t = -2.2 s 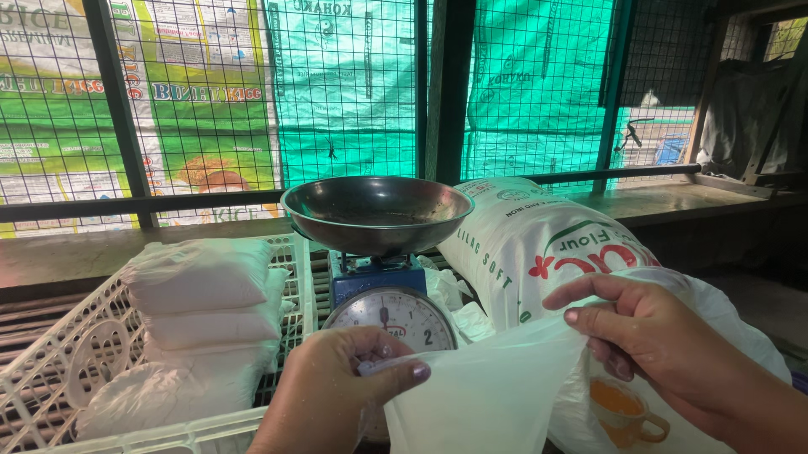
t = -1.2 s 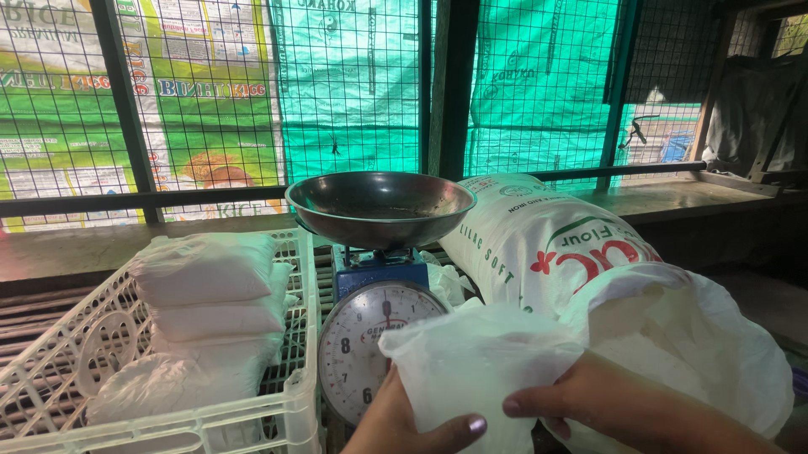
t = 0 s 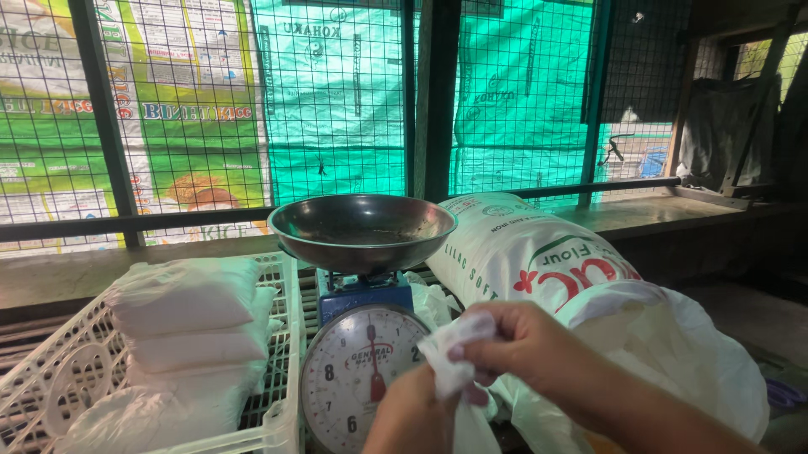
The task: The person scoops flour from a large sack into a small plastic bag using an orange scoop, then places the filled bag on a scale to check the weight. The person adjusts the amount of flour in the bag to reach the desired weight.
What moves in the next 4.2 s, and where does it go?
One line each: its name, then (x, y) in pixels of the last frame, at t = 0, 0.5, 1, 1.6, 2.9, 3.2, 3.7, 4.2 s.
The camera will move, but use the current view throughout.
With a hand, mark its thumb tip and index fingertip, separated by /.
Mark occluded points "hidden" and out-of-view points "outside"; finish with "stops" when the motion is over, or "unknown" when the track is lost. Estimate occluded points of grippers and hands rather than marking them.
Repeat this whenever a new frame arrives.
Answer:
small plastic bag of flour: (470, 416) (481, 315) (477, 193) (383, 155) (380, 209) stops
left hand: (464, 380)/(472, 378) (468, 141)/(495, 193) (413, 0)/(444, 37) (318, 55)/(344, 82) (359, 169)/(361, 184) (356, 187)/(349, 203) (379, 193)/(375, 209) (385, 213)/(353, 193)
right hand: (465, 346)/(459, 355) (546, 330)/(518, 353) (581, 214)/(501, 228) (432, 148)/(418, 171) (388, 190)/(379, 184) (401, 195)/(394, 186) (399, 188)/(398, 198) (414, 193)/(407, 189)

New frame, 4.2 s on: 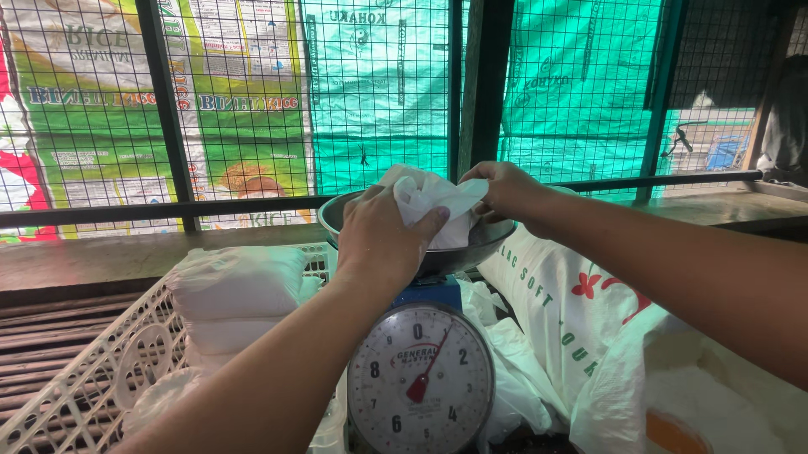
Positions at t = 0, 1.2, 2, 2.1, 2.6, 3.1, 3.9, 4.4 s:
small plastic bag of flour: (436, 212) (422, 217) (431, 215) (434, 214) (435, 215) (419, 213) (444, 210) (442, 207)
left hand: (446, 217)/(411, 194) (383, 189)/(366, 199) (407, 201)/(400, 208) (391, 189)/(390, 202) (358, 177)/(375, 201) (366, 173)/(364, 184) (405, 225)/(415, 180) (417, 229)/(408, 186)
right hand: (471, 193)/(462, 188) (458, 204)/(476, 209) (483, 176)/(472, 187) (483, 179)/(470, 191) (476, 170)/(479, 167) (444, 214)/(424, 182) (518, 162)/(512, 166) (685, 376)/(695, 386)

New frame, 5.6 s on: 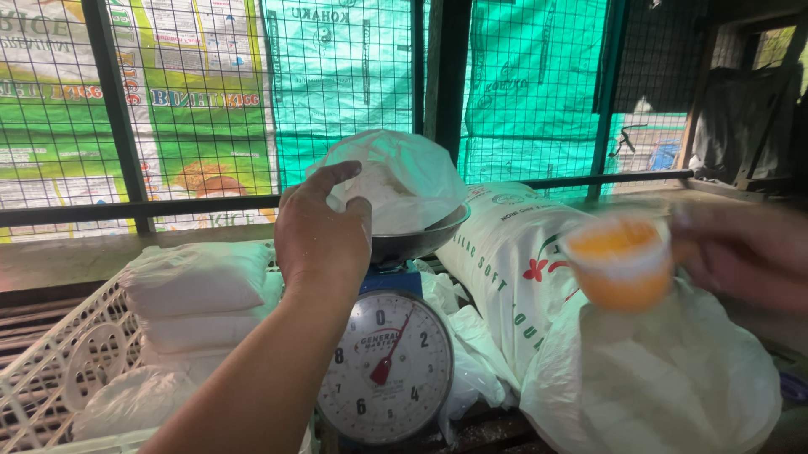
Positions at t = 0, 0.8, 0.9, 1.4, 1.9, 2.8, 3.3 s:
small plastic bag of flour: (398, 187) (380, 209) (379, 213) (380, 199) (388, 204) (379, 210) (371, 207)
orange plastic scoop cup: (619, 262) (362, 191) (361, 202) (384, 189) (379, 187) (363, 186) (365, 187)
left hand: (357, 209)/(351, 170) (358, 227)/(334, 147) (355, 226)/(335, 148) (356, 198)/(343, 143) (365, 175)/(360, 152) (321, 107)/(337, 153) (315, 103)/(366, 168)
right hand: (677, 221)/(672, 249) (379, 189)/(417, 184) (381, 197)/(413, 193) (389, 197)/(409, 182) (375, 193)/(397, 183) (354, 188)/(375, 189) (375, 176)/(385, 179)

